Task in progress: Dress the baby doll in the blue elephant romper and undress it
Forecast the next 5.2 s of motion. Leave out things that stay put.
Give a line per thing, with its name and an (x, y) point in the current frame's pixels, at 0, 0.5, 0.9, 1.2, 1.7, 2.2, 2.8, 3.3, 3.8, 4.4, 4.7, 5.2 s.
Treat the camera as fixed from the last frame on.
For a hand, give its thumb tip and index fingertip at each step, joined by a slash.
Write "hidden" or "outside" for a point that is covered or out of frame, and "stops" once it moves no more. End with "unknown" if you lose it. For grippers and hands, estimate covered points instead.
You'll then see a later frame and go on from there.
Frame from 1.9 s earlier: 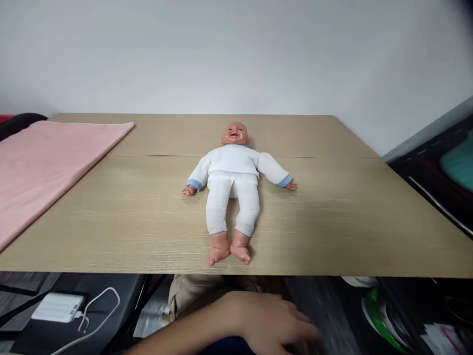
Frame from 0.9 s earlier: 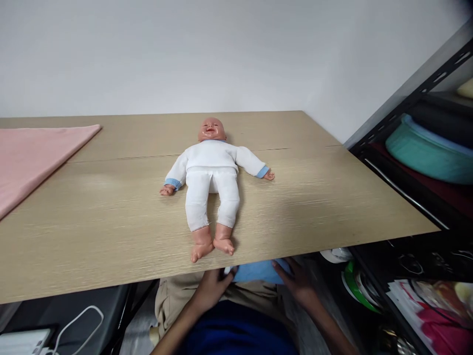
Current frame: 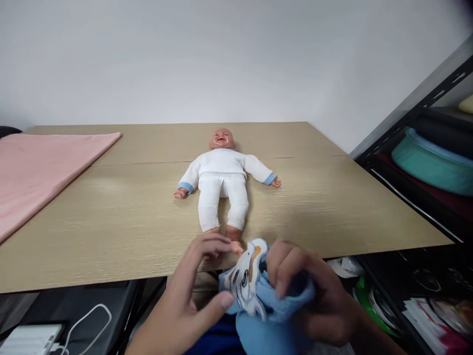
blue elephant romper: (266, 301) (236, 273) (234, 275) (226, 268) (247, 276) (248, 283) (265, 264) (222, 263) (237, 259) (222, 257) (239, 252) (228, 251)
left hand: (234, 295)/(233, 255) (233, 265)/(231, 255) (250, 266)/(236, 247) (233, 248)/(217, 239) (245, 270)/(243, 267) (239, 283)/(242, 256) (195, 239)/(187, 236) (212, 240)/(215, 238) (226, 268)/(225, 248) (223, 198)/(222, 204) (222, 205)/(213, 216) (208, 213)/(213, 216)
right hand: (283, 317)/(281, 295) (273, 282)/(258, 224) (247, 281)/(229, 215) (245, 278)/(242, 208) (250, 246)/(265, 214) (241, 269)/(245, 236) (281, 255)/(291, 248) (236, 281)/(225, 220) (245, 226)/(248, 223) (240, 266)/(223, 212) (246, 235)/(226, 217) (236, 261)/(220, 232)

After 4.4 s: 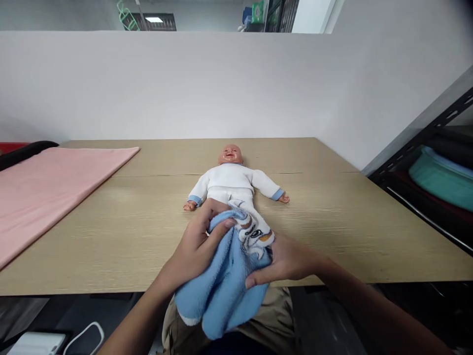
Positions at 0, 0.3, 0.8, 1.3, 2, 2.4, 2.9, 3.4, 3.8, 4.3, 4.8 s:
blue elephant romper: (229, 274) (244, 271) (236, 269) (239, 266) (229, 260) (221, 270) (218, 264) (224, 264) (226, 264) (227, 258) (235, 242)
left hand: (231, 215)/(229, 220) (230, 221)/(220, 231) (216, 228)/(221, 231) (211, 254)/(222, 255) (215, 255)/(213, 257) (207, 260)/(206, 256) (207, 264)/(208, 261) (211, 258)/(208, 239) (210, 255)/(207, 241) (203, 251)/(205, 231) (209, 245)/(209, 244)
right hand: (246, 286)/(230, 228) (252, 253)/(233, 233) (242, 280)/(227, 248) (261, 298)/(227, 256) (231, 259)/(221, 239) (224, 257)/(217, 250) (225, 265)/(219, 253) (230, 265)/(221, 239) (236, 264)/(220, 250) (231, 257)/(221, 246) (233, 241)/(232, 239)

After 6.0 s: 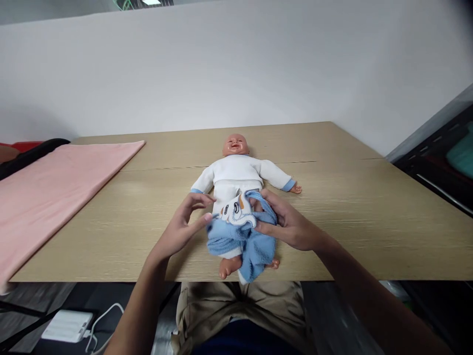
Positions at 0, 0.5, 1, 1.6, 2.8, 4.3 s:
blue elephant romper: (241, 235) (250, 231) (257, 236) (258, 233) (263, 233) (277, 252)
left hand: (214, 215)/(214, 204) (245, 209)/(247, 207) (252, 248)/(253, 240) (258, 253)/(263, 228) (261, 236)/(265, 223) (260, 239)/(265, 221)
right hand: (251, 224)/(246, 201) (266, 238)/(265, 238) (265, 249)/(277, 248) (262, 251)/(263, 239) (270, 228)/(263, 226) (287, 260)/(285, 248)

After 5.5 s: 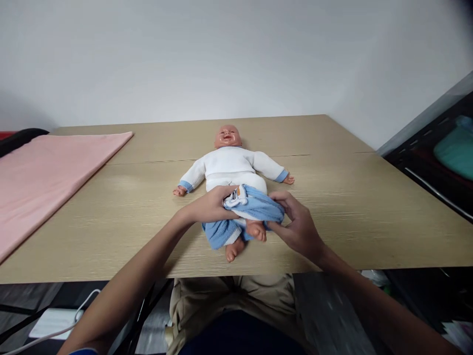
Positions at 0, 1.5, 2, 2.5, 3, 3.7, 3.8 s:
blue elephant romper: (245, 211) (235, 192) (230, 185) (230, 182) (233, 185) (231, 189) (230, 189)
baby doll in white clothes: (233, 177) (230, 163) (229, 166) (230, 166) (232, 167) stops
left hand: (246, 219)/(244, 207) (210, 179)/(209, 176) (211, 167)/(210, 166) (212, 160)/(208, 165) (209, 172)/(209, 174) (209, 165)/(210, 171) (207, 162)/(208, 169)
right hand: (267, 218)/(267, 202) (249, 163)/(253, 169) (239, 162)/(243, 164) (241, 157)/(243, 158) (253, 169)/(254, 173) (252, 166)/(256, 171) (251, 161)/(255, 164)

